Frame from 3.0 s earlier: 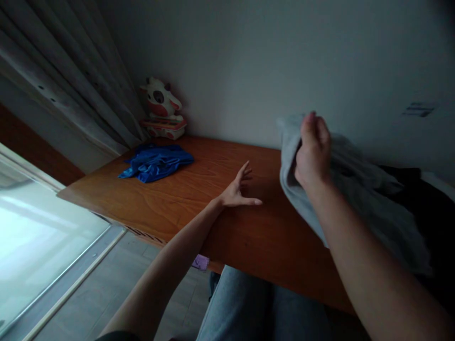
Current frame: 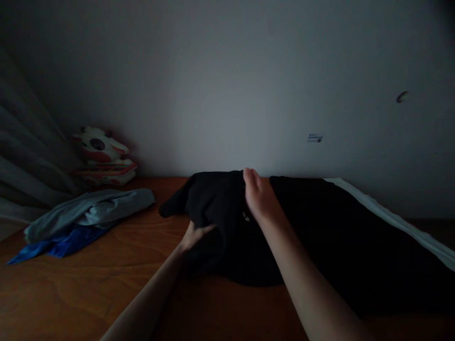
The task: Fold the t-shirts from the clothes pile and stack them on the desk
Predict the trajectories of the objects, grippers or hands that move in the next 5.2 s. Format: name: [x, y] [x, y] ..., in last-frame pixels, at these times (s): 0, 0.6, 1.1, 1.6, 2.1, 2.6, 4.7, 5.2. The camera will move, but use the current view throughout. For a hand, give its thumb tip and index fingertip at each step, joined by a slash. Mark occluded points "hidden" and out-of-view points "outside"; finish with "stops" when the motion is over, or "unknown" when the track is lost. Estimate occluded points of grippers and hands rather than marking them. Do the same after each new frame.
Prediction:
black t-shirt: [224, 223] [200, 212] [106, 193] [144, 196] stops
dark charcoal t-shirt: [355, 242] [355, 242] [355, 242] [355, 242] [355, 242] [358, 238] hidden [99, 218]
right hand: [246, 169]/[242, 180] [267, 212]/[272, 213] [268, 214]/[274, 212] [270, 211]/[273, 211] [328, 213]/[337, 218] [348, 218]/[344, 223] [239, 221]/[239, 219] [237, 223]/[236, 224]

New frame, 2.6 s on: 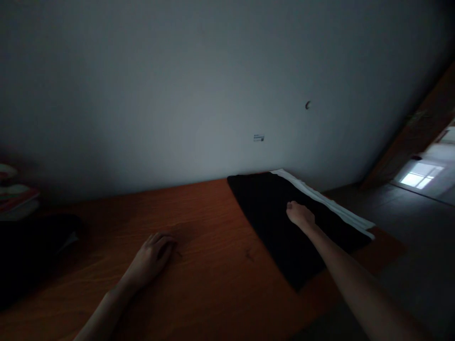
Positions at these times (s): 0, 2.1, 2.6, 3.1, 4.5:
dark charcoal t-shirt: [291, 223] hidden outside stops
black t-shirt with white logo: hidden [244, 217] [244, 217] [244, 217] [293, 220]
right hand: [289, 204]/[288, 209] [195, 235]/[198, 230] [193, 237]/[193, 237] [193, 235]/[192, 236] [286, 200]/[284, 205]

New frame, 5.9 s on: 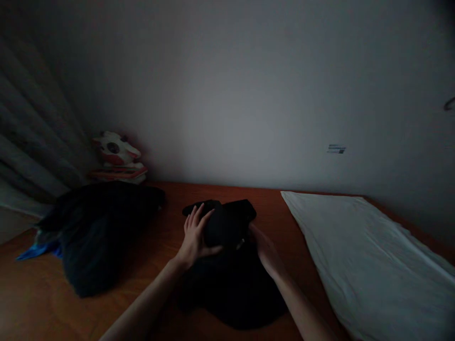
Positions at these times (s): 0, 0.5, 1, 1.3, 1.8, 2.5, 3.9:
black t-shirt with white logo: [231, 260] [241, 259] [120, 140] [118, 198] [109, 196] [114, 200] [114, 200]
white t-shirt with dark print: [373, 260] [373, 260] [373, 260] [373, 260] [373, 260] [373, 260] [359, 261]
left hand: [219, 245]/[213, 215] [228, 272]/[238, 246] [115, 156]/[79, 131] [107, 202]/[107, 194] [69, 194]/[73, 190] [217, 232]/[220, 223] [222, 238]/[224, 230]
right hand: [253, 228]/[248, 232] [275, 223]/[270, 232] unknown

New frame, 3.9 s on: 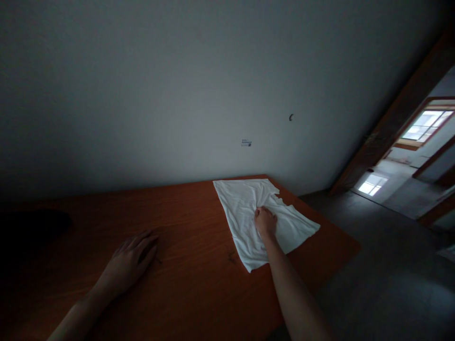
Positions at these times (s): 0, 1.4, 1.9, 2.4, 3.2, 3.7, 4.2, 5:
white t-shirt with dark print: [259, 220] [138, 270] [135, 278] [127, 284] [130, 287] [137, 284] [139, 289] [163, 257]
left hand: [154, 248]/[157, 238] [162, 257]/[162, 255] [164, 253]/[162, 261] [149, 244]/[149, 252] [152, 247]/[154, 260] [147, 241]/[154, 255] [161, 256]/[161, 264] [17, 245]/[23, 250]
right hand: [259, 211]/[257, 211] [173, 243]/[173, 247] [171, 244]/[170, 248] unknown

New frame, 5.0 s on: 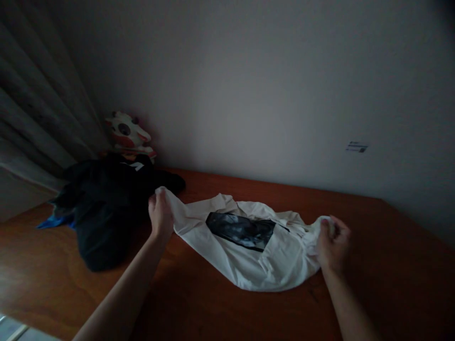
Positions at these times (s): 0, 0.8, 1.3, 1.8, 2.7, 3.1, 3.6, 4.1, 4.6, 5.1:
white t-shirt with dark print: [245, 242] [234, 249] [176, 168] [105, 182] stops
left hand: [170, 188]/[170, 192] [245, 249]/[238, 211] [167, 162]/[158, 146] [132, 178]/[120, 168] [231, 230]/[233, 220] stops
right hand: [322, 221]/[328, 217] [250, 233]/[243, 232] [274, 225]/[269, 226] [267, 227]/[264, 227] [259, 234]/[262, 223] stops

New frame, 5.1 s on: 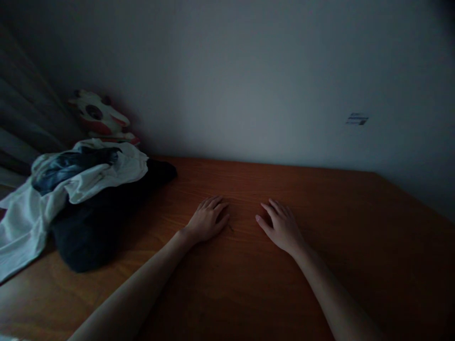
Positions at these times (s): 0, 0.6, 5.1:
white t-shirt with dark print: [75, 177] [75, 177] [236, 200]
left hand: [228, 216]/[228, 204] [227, 216]/[228, 204] [212, 142]/[227, 159]
right hand: [258, 216]/[262, 205] [258, 216]/[261, 206] [266, 225]/[269, 208]

